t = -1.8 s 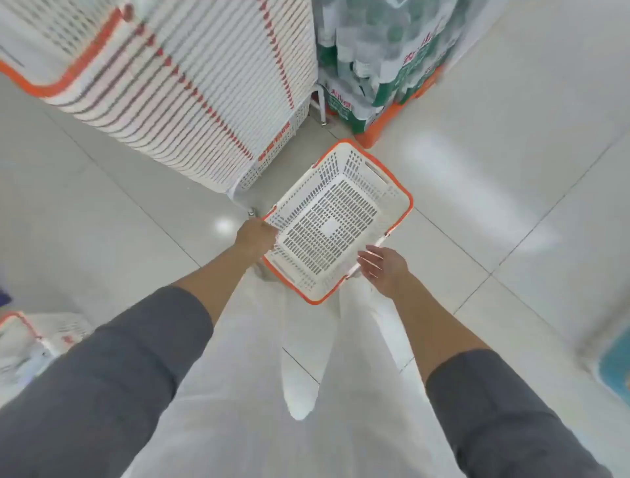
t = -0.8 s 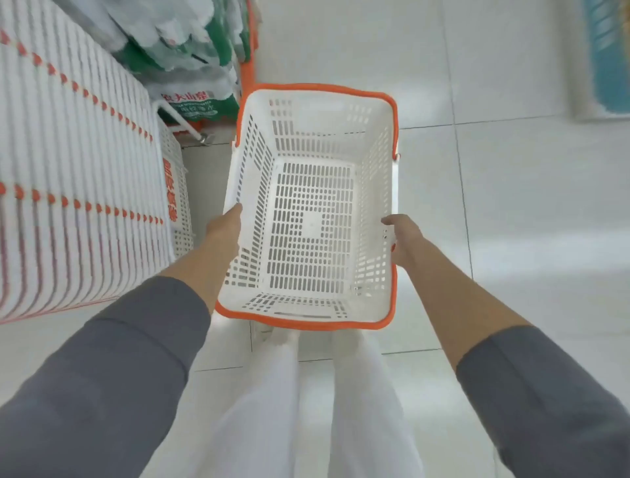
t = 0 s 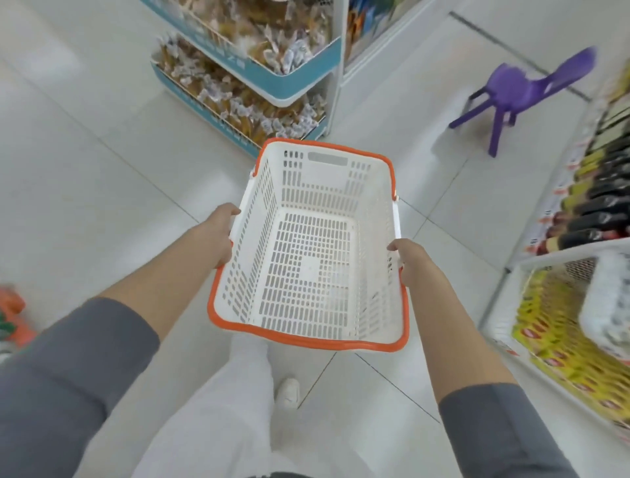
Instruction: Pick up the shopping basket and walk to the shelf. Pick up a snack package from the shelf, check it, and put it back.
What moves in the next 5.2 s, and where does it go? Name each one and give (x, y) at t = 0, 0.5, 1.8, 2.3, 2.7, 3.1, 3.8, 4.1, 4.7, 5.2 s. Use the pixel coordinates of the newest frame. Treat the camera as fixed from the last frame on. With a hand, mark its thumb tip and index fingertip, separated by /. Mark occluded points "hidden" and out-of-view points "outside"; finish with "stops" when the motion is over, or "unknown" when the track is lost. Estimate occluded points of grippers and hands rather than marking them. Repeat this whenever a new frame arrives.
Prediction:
white shopping basket with orange handles: (311, 251) (406, 107) (464, 31) (442, 57) stops
left hand: (244, 215)/(244, 237) (374, 51)/(353, 74) outside/(434, 17) (427, 41)/(411, 47) outside outside (449, 20)/(452, 17) (435, 36)/(436, 36) (434, 23)/(432, 26) outside
right hand: (389, 254)/(388, 255) (467, 116)/(468, 126) (490, 40)/(488, 50) (456, 68)/(460, 76) outside outside (454, 15)/(450, 19) (439, 36)/(436, 40) (441, 23)/(436, 27) outside

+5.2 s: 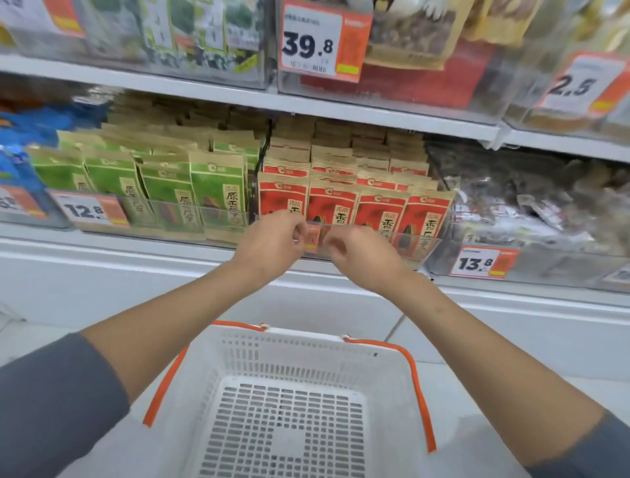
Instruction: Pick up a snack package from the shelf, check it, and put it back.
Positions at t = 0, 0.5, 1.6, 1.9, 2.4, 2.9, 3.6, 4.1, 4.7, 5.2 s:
clear plastic bin of red seed packets: (346, 197) (347, 199) (356, 242) stops
red sunflower seed packet: (282, 202) (282, 202) (282, 202) (282, 202) (282, 202) (258, 167) (307, 245) (326, 298) (316, 279) (283, 270)
left hand: (299, 239)/(306, 238) (279, 228)/(285, 223) (287, 271)/(284, 266) (283, 267)/(285, 258) (261, 210)/(244, 179) (207, 103)/(215, 106) (286, 186)/(288, 188) (310, 237)/(324, 243) (305, 237)/(315, 253) (265, 251)/(269, 256)
right hand: (335, 247)/(326, 250) (365, 232)/(368, 230) (378, 278)/(376, 282) (385, 274)/(384, 284) (336, 210)/(330, 210) (308, 208)/(312, 160) (328, 223)/(340, 182) (334, 246)/(360, 234) (365, 221)/(358, 230) (263, 363)/(295, 262)

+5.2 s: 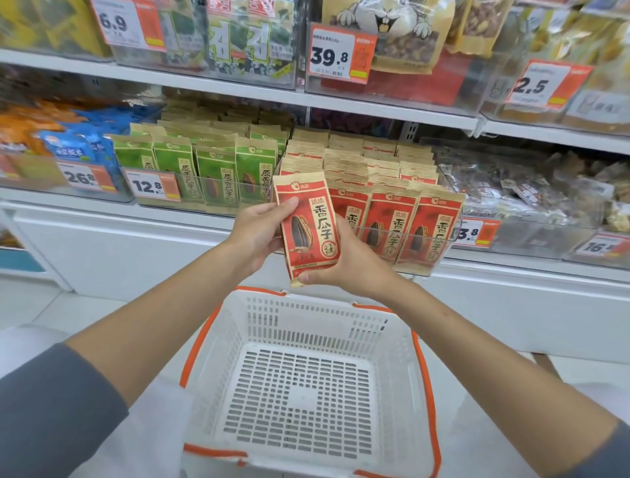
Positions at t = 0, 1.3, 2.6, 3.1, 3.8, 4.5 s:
red sunflower seed packet: (307, 228) (314, 219) (332, 258) (328, 258) (339, 263) (330, 242)
left hand: (297, 204)/(299, 211) (323, 227)/(329, 213) (336, 262)/(346, 246) (323, 249)/(325, 233) (345, 259)/(347, 251) (330, 233)/(342, 234)
right hand: (297, 281)/(319, 216) (319, 264)/(316, 223) (351, 215)/(374, 227) (367, 220)/(366, 224) (359, 223)/(353, 234) (322, 260)/(331, 222)

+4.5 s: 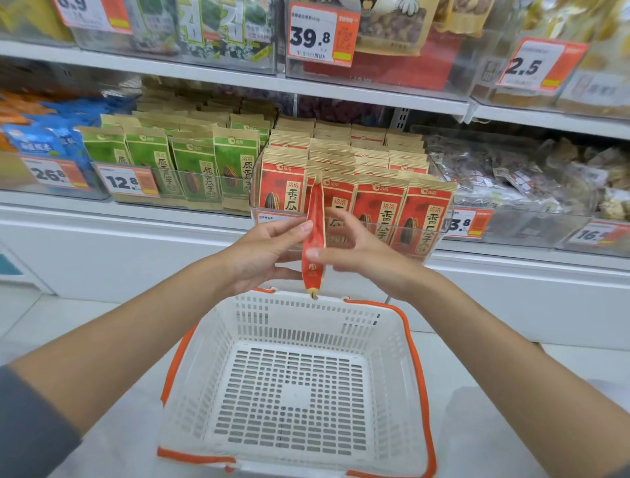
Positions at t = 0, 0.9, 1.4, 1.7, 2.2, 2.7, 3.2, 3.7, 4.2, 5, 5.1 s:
red sunflower seed packet: (314, 237) (307, 219) (262, 119) (258, 175) (266, 189) (273, 188) stops
red sunflower seed packet: hidden hidden hidden hidden hidden (283, 165) (279, 159) (308, 117) (310, 253) (325, 246) (324, 246)
left hand: (313, 227)/(326, 228) (299, 214)/(314, 217) (274, 172)/(266, 144) (273, 217)/(265, 169) (276, 217)/(267, 151) (266, 199)/(273, 183) (266, 202)/(270, 187) (252, 140)/(261, 139) (306, 234)/(314, 223) (319, 246)/(326, 237) (319, 243)/(325, 234)
right hand: (304, 257)/(315, 216) (319, 225)/(348, 167) (285, 156)/(310, 62) (286, 183)/(285, 142) (288, 175)/(294, 186) (288, 170)/(294, 160) (288, 162)/(296, 166) (344, 79)/(345, 71) (330, 222)/(331, 219) (364, 201)/(353, 208) (365, 201)/(351, 208)

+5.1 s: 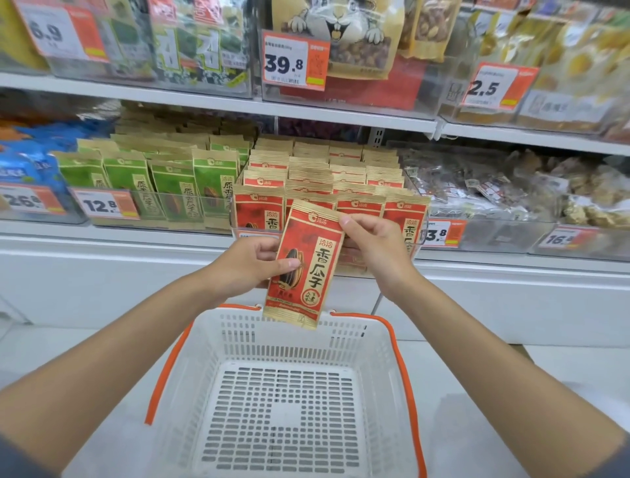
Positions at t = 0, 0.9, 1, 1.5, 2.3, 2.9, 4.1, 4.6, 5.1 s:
red sunflower seed packet: (304, 264) (285, 215) (287, 211) (288, 204) (311, 272) (310, 281) (297, 221) (295, 219) (287, 229)
left hand: (299, 261)/(304, 252) (276, 212)/(277, 207) (281, 213)/(271, 189) (296, 228)/(293, 202) (310, 303)/(328, 248) (311, 290)/(322, 270) (277, 218)/(275, 205) (276, 216)/(279, 201) (295, 236)/(303, 224)
right hand: (341, 218)/(329, 226) (315, 272)/(297, 236) (316, 269)/(297, 236) (303, 263)/(297, 216) (316, 228)/(318, 217) (306, 240)/(319, 227) (305, 280)/(308, 245) (306, 247)/(292, 242) (292, 273)/(285, 223)

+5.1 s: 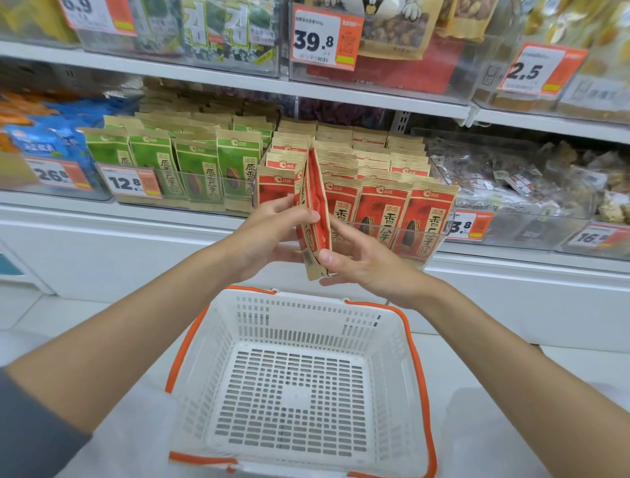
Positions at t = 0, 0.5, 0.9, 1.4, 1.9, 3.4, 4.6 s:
red sunflower seed packet: (313, 212) (315, 209) (308, 215) (319, 256) (323, 261) (289, 140) (292, 128)
left hand: (321, 219)/(329, 208) (309, 227)/(324, 215) (295, 242)/(326, 213) (318, 271)/(345, 237) (312, 274)/(346, 258) (284, 209)/(270, 167) (273, 175)/(263, 147)
right hand: (318, 256)/(311, 206) (320, 254)/(316, 204) (311, 276)/(322, 196) (331, 225)/(351, 181) (336, 217)/(344, 195) (307, 126)/(301, 116) (306, 105)/(304, 103)

